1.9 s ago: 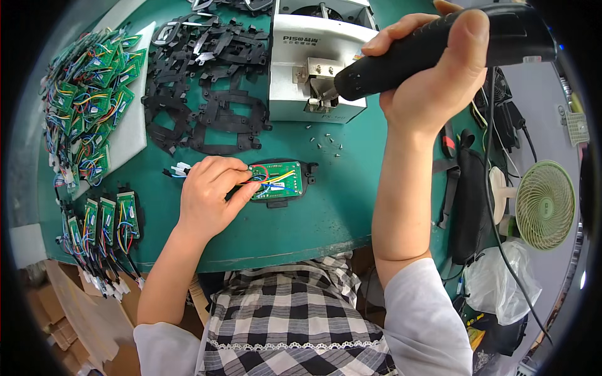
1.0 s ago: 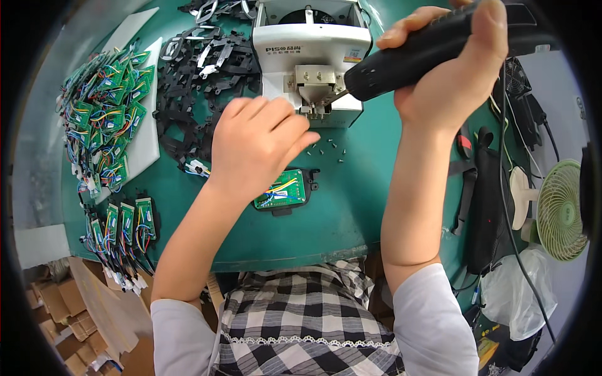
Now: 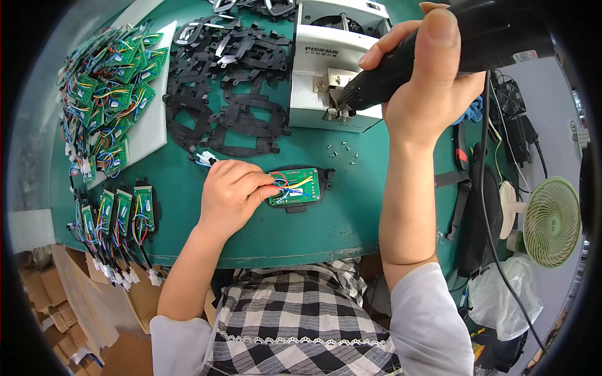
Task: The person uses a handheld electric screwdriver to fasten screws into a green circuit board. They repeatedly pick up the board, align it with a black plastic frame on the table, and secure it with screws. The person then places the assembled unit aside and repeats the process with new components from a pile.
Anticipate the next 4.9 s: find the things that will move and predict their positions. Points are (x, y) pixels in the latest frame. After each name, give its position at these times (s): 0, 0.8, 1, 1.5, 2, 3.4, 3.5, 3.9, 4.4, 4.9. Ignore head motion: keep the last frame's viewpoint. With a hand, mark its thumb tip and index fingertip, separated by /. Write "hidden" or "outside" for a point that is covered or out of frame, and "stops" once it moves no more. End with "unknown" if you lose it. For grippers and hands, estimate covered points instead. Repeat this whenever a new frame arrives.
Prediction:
black electric screwdriver: (442, 52) (381, 118) (320, 125) (280, 143) (271, 142) (415, 131) (415, 132) (423, 132) (418, 130) (414, 131)
green circuit board with wires: (293, 186) (295, 184) (294, 191) hidden hidden hidden hidden (144, 209) stops
black plastic frame: (299, 189) (297, 188) (297, 194) (297, 192) (296, 190) hidden hidden (149, 210) stops
green circuit board with wires: (112, 157) (112, 157) (112, 157) (112, 157) (112, 157) (112, 157) (112, 157) (112, 157) (108, 141) (57, 96)
black plastic frame: hidden hidden hidden hidden hidden (205, 106) (207, 108) (297, 199) stops
left hand: (274, 190)/(266, 183) (273, 184)/(270, 177) (272, 182)/(270, 176) (271, 182)/(269, 178) (272, 178)/(269, 174) (195, 100)/(189, 89) (197, 100)/(190, 90) (263, 181)/(252, 157) (109, 152)/(101, 127) (65, 102)/(59, 88)
right hand: (443, 21)/(430, 10) (403, 130)/(351, 64) (270, 172)/(287, 95) (229, 224)/(243, 134) (230, 218)/(238, 131) (469, 116)/(420, 81) (471, 118)/(422, 81) (480, 121)/(435, 81) (475, 119)/(429, 82) (471, 116)/(426, 84)

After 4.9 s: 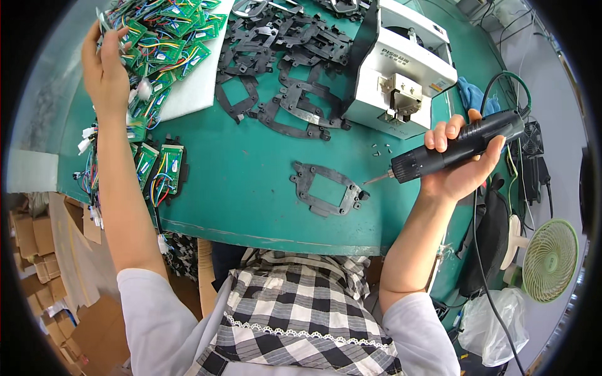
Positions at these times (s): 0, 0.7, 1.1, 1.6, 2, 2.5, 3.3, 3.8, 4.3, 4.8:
black electric screwdriver: (456, 148) (511, 126) (503, 108) (468, 141) (453, 139) (458, 135) (471, 136) (450, 166) (503, 121) (453, 109)
green circuit board with wires: (107, 24) (324, 183) (326, 171) (337, 190) (336, 188) (336, 187) (339, 178) (338, 178) (346, 182) (345, 181)
black plastic frame: (327, 189) (327, 189) (327, 189) (338, 193) (337, 192) (338, 191) (340, 184) (340, 183) (347, 186) (348, 185)
left hand: (115, 33)/(110, 19) (315, 205)/(321, 171) (314, 196)/(310, 156) (328, 212)/(329, 175) (327, 212)/(329, 174) (323, 217)/(328, 173) (319, 206)/(317, 162) (317, 204)/(316, 161) (325, 203)/(323, 170) (322, 202)/(324, 174)
right hand: (505, 144)/(473, 109) (543, 125)/(519, 85) (519, 86)/(495, 64) (474, 146)/(452, 103) (445, 149)/(432, 103) (471, 143)/(449, 95) (486, 139)/(456, 89) (430, 191)/(420, 124) (549, 128)/(517, 75) (488, 94)/(440, 57)

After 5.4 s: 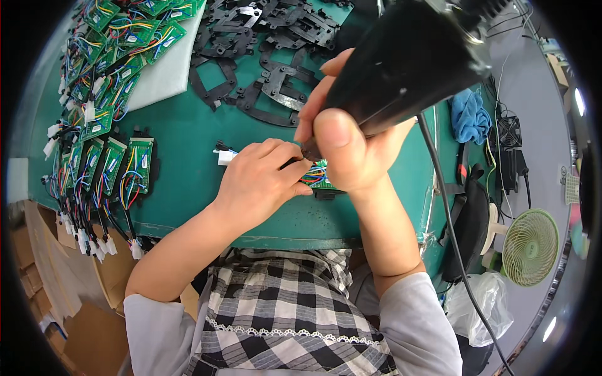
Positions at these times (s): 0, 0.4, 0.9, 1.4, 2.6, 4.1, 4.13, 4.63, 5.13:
black electric screwdriver: (395, 75) (468, 105) (491, 97) (409, 127) (438, 138) (439, 138) (439, 138) (440, 140) (435, 137)
green circuit board with wires: (322, 175) (324, 173) (323, 173) (321, 175) (243, 128) (137, 165) stops
black plastic frame: (325, 179) (328, 176) (327, 177) (323, 179) (248, 129) (142, 166) stops
green circuit board with wires: hidden hidden hidden hidden hidden (86, 45) (86, 45) (86, 45) (100, 19)
black plastic frame: hidden hidden hidden hidden hidden (301, 166) (302, 164) (306, 184) (306, 184)
left hand: (304, 192)/(306, 166) (303, 193)/(306, 164) (296, 174)/(303, 162) (289, 170)/(302, 161) (217, 167)/(196, 128) (263, 168)/(297, 161) (262, 166)/(297, 156) (259, 141)/(267, 114) (111, 39)/(111, 3)
right hand: (349, 107)/(345, 59) (502, 104)/(458, 55) (528, 89)/(482, 53) (400, 158)/(371, 84) (493, 128)/(449, 91) (480, 133)/(452, 104) (478, 132)/(451, 104) (479, 134)/(454, 105) (473, 130)/(446, 104)

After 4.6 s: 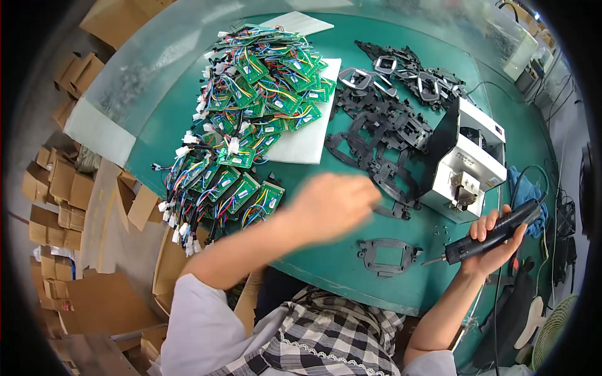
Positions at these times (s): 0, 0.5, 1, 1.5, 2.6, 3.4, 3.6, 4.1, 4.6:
black electric screwdriver: (493, 233) (490, 230) (490, 231) (533, 223) (501, 228) (478, 230) (480, 228) (530, 194) (493, 232)
green circuit board with wires: (242, 91) (254, 76) (390, 226) (390, 245) (390, 256) (387, 256) (389, 256) (394, 246) (397, 240)
black plastic frame: (388, 256) (388, 256) (388, 256) (388, 256) (389, 259) (387, 259) (389, 260) (395, 250) (397, 244)
left hand: (365, 218)/(374, 199) (260, 97)/(261, 63) (385, 248)/(390, 208) (382, 267)/(387, 226) (374, 274)/(380, 255) (371, 271)/(377, 254) (373, 270)/(380, 253) (375, 263)/(379, 228) (380, 257)/(380, 226)
right hand: (523, 226)/(506, 203) (519, 223)/(501, 202) (522, 225)/(503, 203) (554, 222)/(545, 193) (515, 221)/(505, 195) (460, 243)/(460, 200) (470, 240)/(467, 198) (544, 180)/(537, 157) (497, 234)/(493, 200)

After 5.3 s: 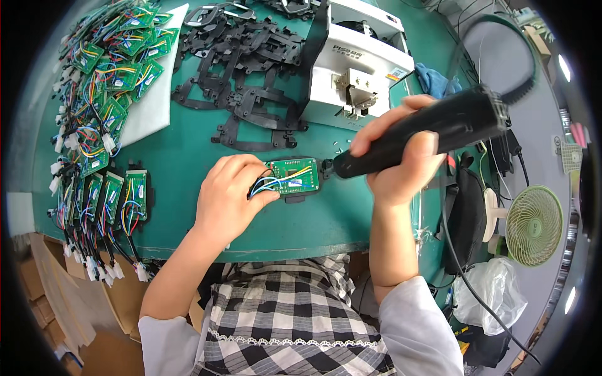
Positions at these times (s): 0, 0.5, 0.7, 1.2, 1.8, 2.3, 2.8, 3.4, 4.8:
black electric screwdriver: (420, 134) (456, 74) (453, 81) (333, 77) (395, 81) (451, 71) (336, 128) (309, 151) (425, 137)
left hand: (271, 197)/(263, 172) (273, 197)/(271, 176) (273, 197)/(271, 175) (277, 196)/(274, 176) (274, 195)/(271, 176) (269, 188)/(269, 173) (271, 182)/(266, 172) (272, 178)/(268, 171) (224, 62)/(239, 54)
right hand: (427, 137)/(405, 96) (472, 45)/(449, 35) (464, 47)/(447, 34) (288, 76)/(302, 56) (400, 61)/(373, 35) (472, 46)/(438, 31) (303, 161)/(312, 89) (268, 198)/(284, 107) (474, 135)/(441, 99)

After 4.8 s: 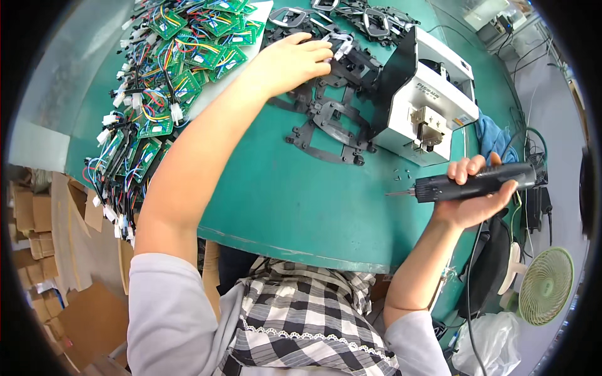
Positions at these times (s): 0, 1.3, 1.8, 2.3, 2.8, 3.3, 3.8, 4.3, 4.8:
black electric screwdriver: (475, 182) (480, 190) (483, 194) (491, 194) (519, 146) (500, 170) (474, 188) (459, 184) (503, 181)
green circuit board with wires: (155, 124) (158, 119) (242, 156) (344, 203) (350, 197) (342, 195) (347, 211) stops
silver-rimmed black bezel: (336, 45) (308, 83) stops
left hand: (311, 69)/(326, 65) (154, 133)/(163, 110) (232, 116)/(236, 97) (335, 227)/(354, 184) (339, 217)/(342, 182) (325, 211)/(340, 178) (329, 224)/(348, 196) (328, 224)/(348, 197) (329, 233)/(348, 188)
right hand: (516, 189)/(495, 151) (520, 198)/(500, 163) (521, 204)/(504, 168) (528, 210)/(512, 164) (538, 142)/(522, 106) (531, 171)/(503, 126) (474, 200)/(459, 147) (442, 206)/(435, 149) (534, 194)/(511, 143)

